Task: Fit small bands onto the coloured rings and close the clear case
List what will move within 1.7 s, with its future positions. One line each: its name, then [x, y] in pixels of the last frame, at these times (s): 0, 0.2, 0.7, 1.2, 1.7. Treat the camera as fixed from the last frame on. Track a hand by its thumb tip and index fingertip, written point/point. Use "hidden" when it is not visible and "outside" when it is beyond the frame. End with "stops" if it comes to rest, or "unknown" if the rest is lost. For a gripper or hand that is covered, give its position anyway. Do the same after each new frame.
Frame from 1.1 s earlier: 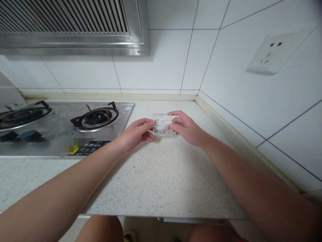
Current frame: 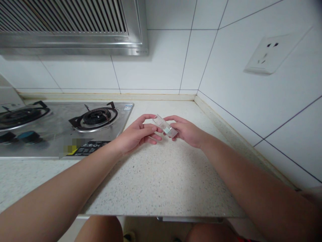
clear plastic case with coloured rings: [165, 126] [168, 129] [162, 125] [159, 122] [191, 112]
right hand: [169, 126]/[163, 121] [169, 127]/[162, 121] [169, 123]/[167, 115] [166, 127]/[167, 121] [197, 114]/[198, 114]

